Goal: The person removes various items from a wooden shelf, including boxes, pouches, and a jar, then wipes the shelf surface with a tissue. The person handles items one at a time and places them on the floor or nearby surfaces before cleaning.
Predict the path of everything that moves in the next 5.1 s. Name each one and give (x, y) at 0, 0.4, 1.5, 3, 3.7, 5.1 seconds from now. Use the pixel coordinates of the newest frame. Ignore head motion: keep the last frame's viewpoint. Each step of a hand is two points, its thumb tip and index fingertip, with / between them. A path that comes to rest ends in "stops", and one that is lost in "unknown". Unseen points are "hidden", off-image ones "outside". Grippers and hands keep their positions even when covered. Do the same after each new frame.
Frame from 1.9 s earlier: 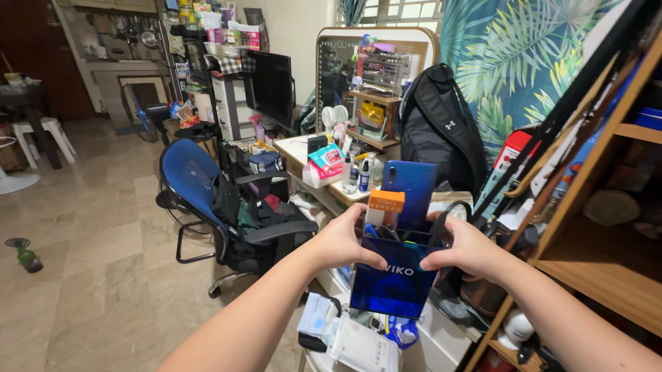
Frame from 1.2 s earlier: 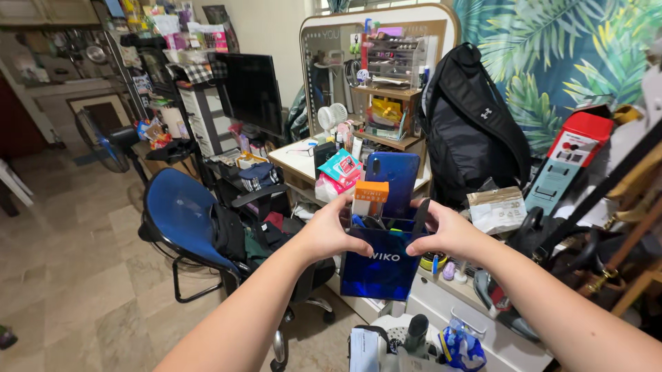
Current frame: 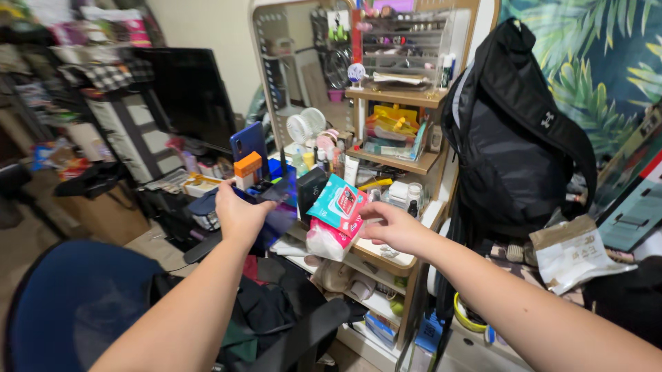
blue WIKO organizer with phone and small items: (269, 196) (265, 191) (273, 189) (286, 197) (286, 197) hidden
left hand: (273, 203)/(232, 183) (268, 197)/(236, 181) (280, 195)/(250, 183) (355, 279)/(299, 253) outside/(464, 337) unknown
right hand: (362, 233)/(357, 215) (342, 222)/(343, 210) (327, 236)/(325, 226) (413, 325)/(396, 278) outside unknown

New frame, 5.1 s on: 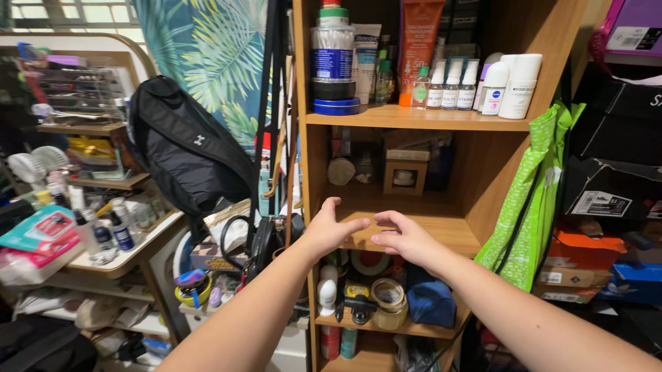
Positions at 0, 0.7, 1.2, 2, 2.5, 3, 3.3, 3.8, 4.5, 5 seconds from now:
brown cardboard box with window: (404, 176) (404, 176) (402, 173) (400, 182) (397, 190) (377, 188) (370, 182) stops
white shaver box: (407, 154) (407, 154) (407, 154) (407, 154) (408, 175) (376, 187) (361, 181) (357, 170) (349, 176) (344, 180)
clear plastic bag with cable: hidden hidden hidden hidden (420, 163) (393, 172) (378, 166) (365, 159) stops
white HQAI pouch and flat packet: (414, 139) (414, 139) (414, 139) (414, 139) (414, 139) (414, 139) (414, 139) (399, 188) stops
left hand: (366, 223)/(336, 201) (373, 194)/(358, 177) (375, 191)/(362, 180) (383, 178)/(371, 163) (417, 171)/(407, 151) (384, 184)/(375, 159) (368, 177)/(358, 160) (360, 174)/(341, 151) (358, 167)/(341, 151) (364, 176)/(348, 152)
right hand: (374, 238)/(374, 220) (375, 203)/(376, 192) (415, 165)/(406, 169) (412, 165)/(398, 172) (411, 187)/(397, 199) (389, 197)/(372, 209) (401, 202)/(404, 209) (398, 196)/(422, 186) (418, 186)/(418, 183) (395, 194)/(389, 176)

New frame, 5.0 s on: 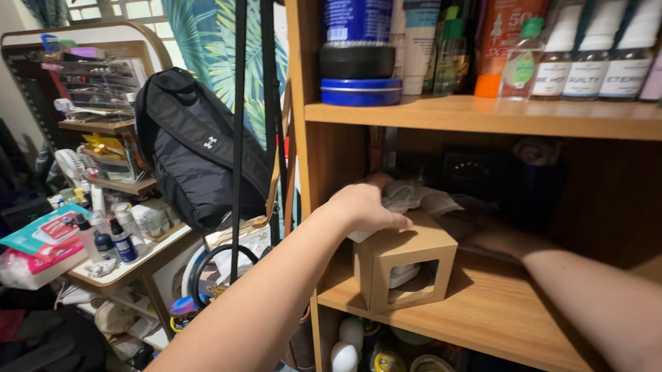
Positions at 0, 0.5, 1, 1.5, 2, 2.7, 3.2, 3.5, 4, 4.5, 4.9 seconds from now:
brown cardboard box with window: (405, 265) (405, 265) (405, 265) (405, 265) (405, 265) (405, 265) (405, 265) (395, 272) (377, 271) (350, 282) (381, 338)
white shaver box: (372, 227) (387, 224) (392, 226) (395, 224) (396, 224) (394, 226) (386, 227) (385, 227) (392, 234) (388, 242) (387, 260)
clear plastic bag with cable: (414, 197) (415, 208) (422, 209) (408, 210) (405, 212) (406, 214) (396, 211) (395, 213) (399, 217) (396, 224) (404, 242)
white HQAI pouch and flat packet: (471, 236) (488, 262) (483, 263) (471, 263) (474, 269) (494, 280) (465, 215) (458, 209) (498, 226) (505, 280) (501, 287)
left hand: (404, 228)/(383, 181) (394, 237)/(396, 199) (407, 239)/(392, 191) (404, 227)/(374, 180) (394, 230)/(373, 199) (391, 230)/(373, 201) (386, 238)/(341, 185) (391, 255)/(346, 194) (376, 255)/(357, 215) (373, 281)/(345, 214) (396, 315)/(343, 236)
right hand: (457, 245)/(450, 214) (456, 251)/(473, 242) (429, 232)/(423, 211) (409, 229)/(405, 225) (421, 238)/(414, 228) (458, 267)/(468, 259) (455, 216)/(456, 208) (446, 205)/(448, 198) (486, 205)/(483, 206) (511, 249)/(496, 258) (496, 261)/(483, 265)

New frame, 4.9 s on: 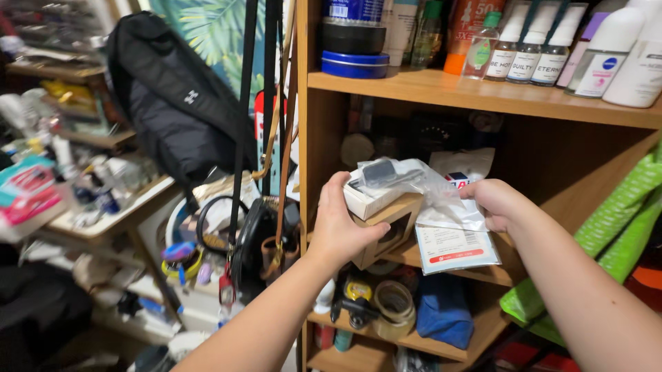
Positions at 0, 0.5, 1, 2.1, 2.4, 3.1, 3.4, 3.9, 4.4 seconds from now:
brown cardboard box with window: (387, 225) (402, 311) outside outside outside outside outside hidden hidden
white shaver box: (376, 192) (367, 260) outside outside outside outside outside outside outside
clear plastic bag with cable: (393, 175) (383, 240) (196, 340) outside outside outside outside hidden hidden
white HQAI pouch and flat packet: (457, 212) (447, 247) (351, 316) outside outside outside outside outside outside
left hand: (385, 226)/(346, 171) (388, 306)/(326, 247) outside outside outside outside outside outside outside
right hand: (456, 194)/(446, 198) (450, 227)/(437, 227) (349, 297)/(337, 298) (181, 364)/(179, 362) (181, 364)/(179, 360) outside/(165, 371) (173, 368)/(170, 360) outside outside/(92, 371)

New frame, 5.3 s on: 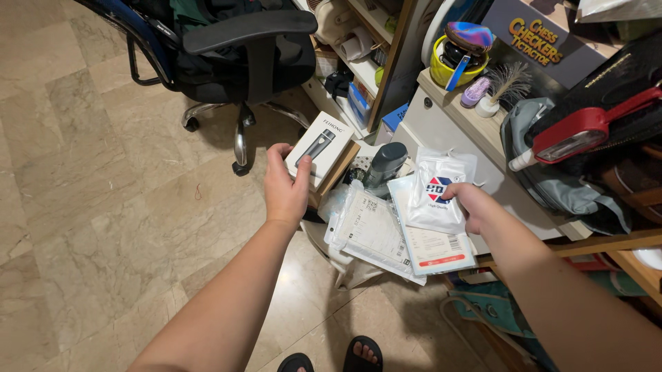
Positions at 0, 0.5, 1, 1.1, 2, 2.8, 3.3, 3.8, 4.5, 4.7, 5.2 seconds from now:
brown cardboard box with window: (333, 172) (334, 174) (332, 173) (332, 174) (328, 181) (317, 179) stops
white HQAI pouch and flat packet: (437, 210) (420, 211) (430, 204) (436, 200) (419, 211) (426, 210) (435, 205) stops
left hand: (306, 158)/(289, 148) (314, 162)/(297, 145) (314, 156)/(287, 143) (313, 155)/(289, 144) (311, 152)/(299, 142) (287, 136)/(287, 135) (307, 144)/(279, 123) (433, 199)/(405, 140) outside outside unknown
right hand: (444, 195)/(433, 193) (418, 201)/(445, 188) (431, 192)/(458, 181) (439, 187)/(467, 176) (412, 211)/(444, 170) (428, 190)/(460, 166) (444, 212)/(471, 189) (484, 242)/(546, 199) unknown

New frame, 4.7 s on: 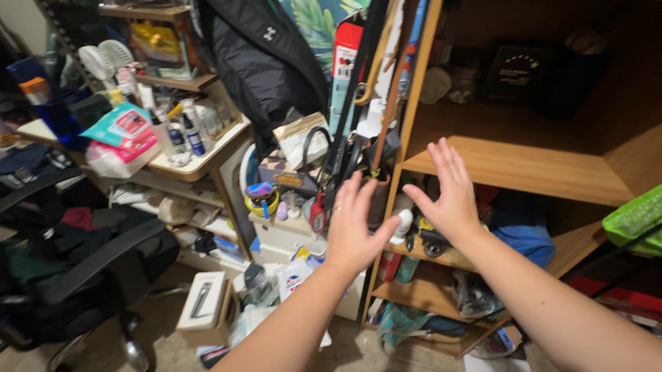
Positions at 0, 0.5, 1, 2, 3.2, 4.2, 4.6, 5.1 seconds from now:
round white pad: (434, 85) (434, 85) (439, 86) (427, 89) (437, 110) (444, 116) (452, 135) (454, 115)
pink wallet with clasp: hidden (439, 40) (439, 40) (439, 40) (443, 36) (471, 49) (480, 66) (456, 97)
left hand: (397, 221)/(372, 181) (474, 149)/(463, 117) (468, 123)/(452, 96) (461, 119)/(452, 100) (454, 131)/(438, 120) (446, 116)/(431, 97) (445, 136)/(431, 136) (450, 109)/(448, 107)
right hand: (407, 191)/(433, 146) (456, 125)/(469, 95) (447, 115)/(448, 89) (425, 106)/(424, 97) (425, 65)/(428, 45) (475, 69)/(476, 60) (489, 82)/(490, 75) (479, 109)/(475, 102)

